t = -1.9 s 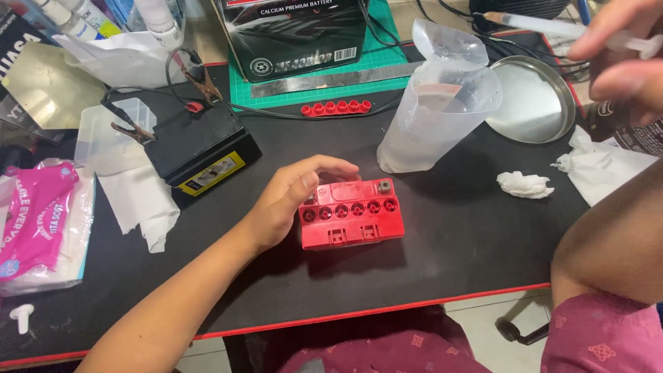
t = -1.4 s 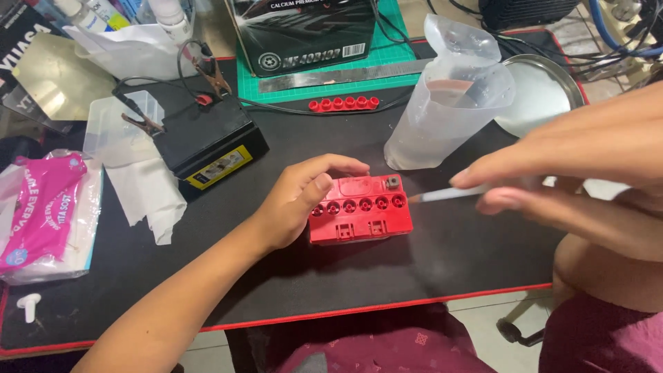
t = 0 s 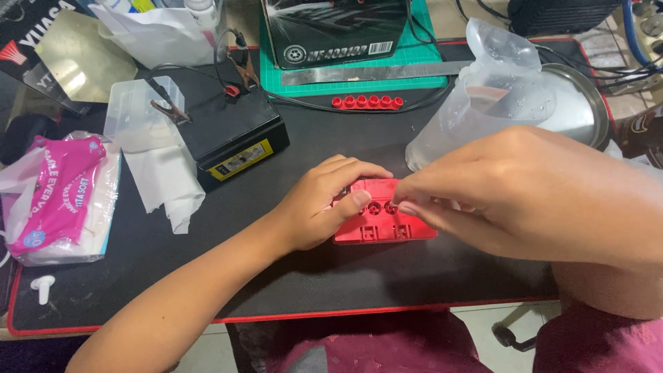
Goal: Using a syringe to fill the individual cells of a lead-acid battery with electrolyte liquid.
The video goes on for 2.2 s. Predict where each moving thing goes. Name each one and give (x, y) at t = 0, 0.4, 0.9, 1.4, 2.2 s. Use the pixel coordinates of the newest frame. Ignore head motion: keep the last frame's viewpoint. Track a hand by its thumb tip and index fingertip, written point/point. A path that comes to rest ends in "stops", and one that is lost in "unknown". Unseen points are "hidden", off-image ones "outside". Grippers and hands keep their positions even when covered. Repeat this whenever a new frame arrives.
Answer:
left hand: (367, 195)/(388, 180) (368, 195)/(389, 179) (377, 198)/(393, 183) (284, 158)/(282, 192) (391, 204)/(391, 184)
right hand: (423, 210)/(408, 208) (419, 217)/(420, 201) (413, 199)/(455, 215) (413, 188)/(422, 191) (430, 189)/(414, 180)

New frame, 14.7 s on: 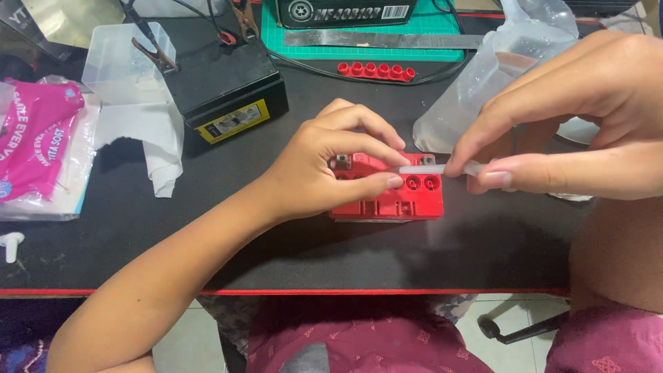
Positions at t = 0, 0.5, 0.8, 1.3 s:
clear plastic syringe: hidden (426, 164) (407, 155) (394, 166)
left hand: (400, 181)/(406, 166) (396, 184)/(403, 174) (387, 177)/(394, 173) (382, 183)/(388, 179)

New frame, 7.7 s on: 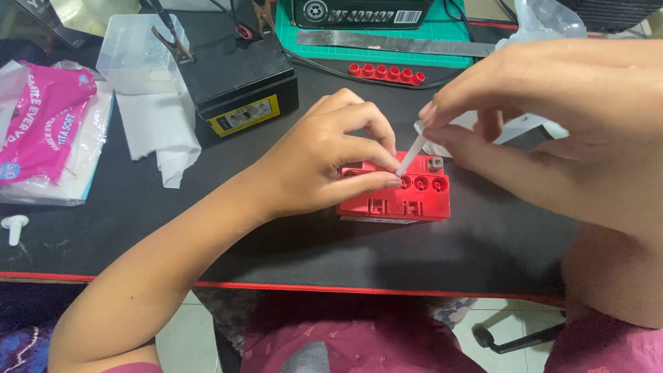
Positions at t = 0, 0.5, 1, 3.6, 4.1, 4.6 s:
clear plastic syringe: (412, 152) (408, 160) (406, 161) (410, 157) (402, 165) (398, 162)
left hand: (397, 181)/(396, 175) (395, 186)/(391, 181) (394, 189)/(387, 183) (389, 178)/(390, 177) (386, 184)/(383, 182) (387, 187)/(382, 183)

